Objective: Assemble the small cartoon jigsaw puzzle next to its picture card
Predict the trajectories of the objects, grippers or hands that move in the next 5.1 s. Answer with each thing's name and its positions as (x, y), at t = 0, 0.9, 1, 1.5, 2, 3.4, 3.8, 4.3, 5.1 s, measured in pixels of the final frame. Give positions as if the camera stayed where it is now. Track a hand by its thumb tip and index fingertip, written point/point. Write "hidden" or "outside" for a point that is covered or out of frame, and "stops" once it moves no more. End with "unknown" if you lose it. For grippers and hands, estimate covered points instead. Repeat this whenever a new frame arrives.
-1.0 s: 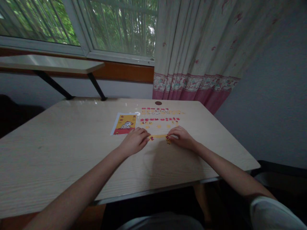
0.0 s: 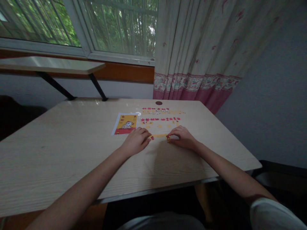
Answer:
left hand: (150, 139)/(151, 137) (150, 136)/(152, 134) (150, 137)/(152, 135) (150, 137)/(151, 135) (139, 130)/(139, 129) (147, 138)/(151, 135) stops
right hand: (169, 141)/(168, 136) (168, 138)/(167, 134) (168, 138)/(167, 134) (169, 137)/(167, 134) (182, 126)/(181, 125) (180, 128)/(178, 126) (181, 125)/(177, 123) stops

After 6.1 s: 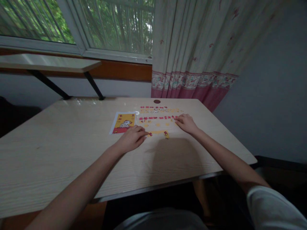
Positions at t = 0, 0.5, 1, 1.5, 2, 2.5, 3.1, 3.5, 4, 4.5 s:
yellow puzzle piece with dark marking: (172, 120) (172, 120) (168, 132) (165, 134) (166, 136) (168, 139) stops
left hand: (145, 137)/(149, 135) (146, 137)/(149, 135) (158, 138)/(160, 138) (159, 136)/(160, 138) (160, 136)/(160, 139) (160, 145)/(165, 142) (162, 145)/(165, 143) (162, 145)/(166, 142) (159, 146)/(166, 139) (147, 136)/(147, 133)
right hand: (176, 121)/(175, 120) (172, 123)/(172, 120) (169, 136)/(167, 131) (166, 137)/(165, 132) (167, 139)/(167, 136) (170, 141)/(171, 139) (170, 141)/(170, 140) (171, 141)/(171, 140) (171, 139)/(170, 139) (169, 137)/(166, 131)

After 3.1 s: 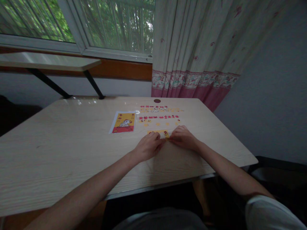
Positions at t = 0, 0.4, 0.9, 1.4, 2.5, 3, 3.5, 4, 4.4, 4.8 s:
left hand: (162, 144)/(165, 142) (161, 145)/(166, 141) (159, 145)/(165, 139) (146, 135)/(147, 133) (148, 134)/(149, 132) (148, 135)/(149, 132) (139, 127)/(139, 124) (138, 128)/(137, 126) (138, 128)/(140, 125) (138, 128)/(140, 125)
right hand: (170, 141)/(170, 140) (171, 141)/(171, 140) (171, 139)/(170, 138) (169, 137)/(166, 130) (168, 139)/(166, 131) (168, 139)/(166, 131) (178, 122)/(178, 121) (184, 121)/(182, 121) (183, 122)/(182, 121) (181, 122)/(179, 120)

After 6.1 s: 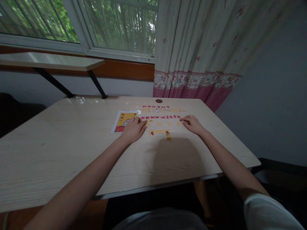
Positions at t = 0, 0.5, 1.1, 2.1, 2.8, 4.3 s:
yellow puzzle piece with red patch: hidden hidden hidden (143, 123) (150, 129) (152, 136)
left hand: (146, 126)/(146, 121) (146, 127)/(147, 122) (145, 128)/(147, 126) (142, 124)/(141, 123) (151, 127)/(151, 121) (146, 135)/(150, 135)
right hand: (182, 122)/(180, 120) (182, 122)/(180, 120) (182, 122)/(180, 120) (183, 122)/(180, 120) (172, 125)/(169, 122) (154, 140)/(152, 137)

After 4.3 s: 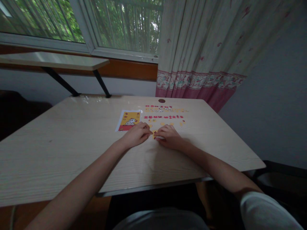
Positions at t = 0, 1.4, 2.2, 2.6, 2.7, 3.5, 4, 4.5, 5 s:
yellow puzzle piece with small red mark: (150, 121) (150, 120) (145, 121) (143, 120) (144, 120) (155, 133) (154, 136) stops
left hand: (149, 134)/(153, 135) (149, 122)/(150, 122) (144, 121)/(144, 121) (142, 120)/(142, 121) (143, 121)/(143, 121) (154, 134)/(153, 134) (150, 135)/(152, 133) (153, 138)/(154, 134) (152, 136)/(153, 132)
right hand: (157, 139)/(155, 137) (184, 121)/(184, 121) (184, 120)/(183, 120) (185, 120)/(184, 120) (184, 120)/(183, 121) (159, 134)/(158, 133) (161, 141)/(158, 141) (159, 142)/(157, 141) (165, 135)/(163, 135)

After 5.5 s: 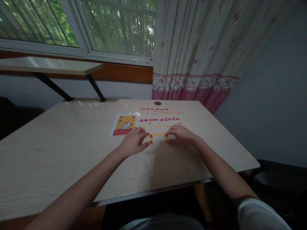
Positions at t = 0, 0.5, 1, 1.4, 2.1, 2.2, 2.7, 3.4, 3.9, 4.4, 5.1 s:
yellow puzzle piece with dark lines: (150, 123) (150, 123) (150, 123) (150, 123) (150, 123) (150, 123) (150, 123) (150, 123) (150, 123) (151, 124) (157, 125)
left hand: (150, 143)/(150, 135) (146, 138)/(146, 133) (140, 133)/(140, 131) (140, 133)/(141, 130) (141, 133)/(143, 130) (141, 133)/(143, 130) (141, 132)/(143, 130) (143, 129)/(144, 129) (151, 124)/(148, 124) (150, 125)/(150, 124) (155, 125)/(154, 125)
right hand: (168, 143)/(165, 137) (180, 126)/(178, 123) (181, 125)/(179, 123) (182, 125)/(180, 124) (182, 125)/(180, 123) (182, 125)/(180, 123) (181, 124)/(179, 123) (182, 124)/(179, 123) (182, 125)/(179, 123) (181, 125)/(179, 123) (165, 127)/(163, 124)

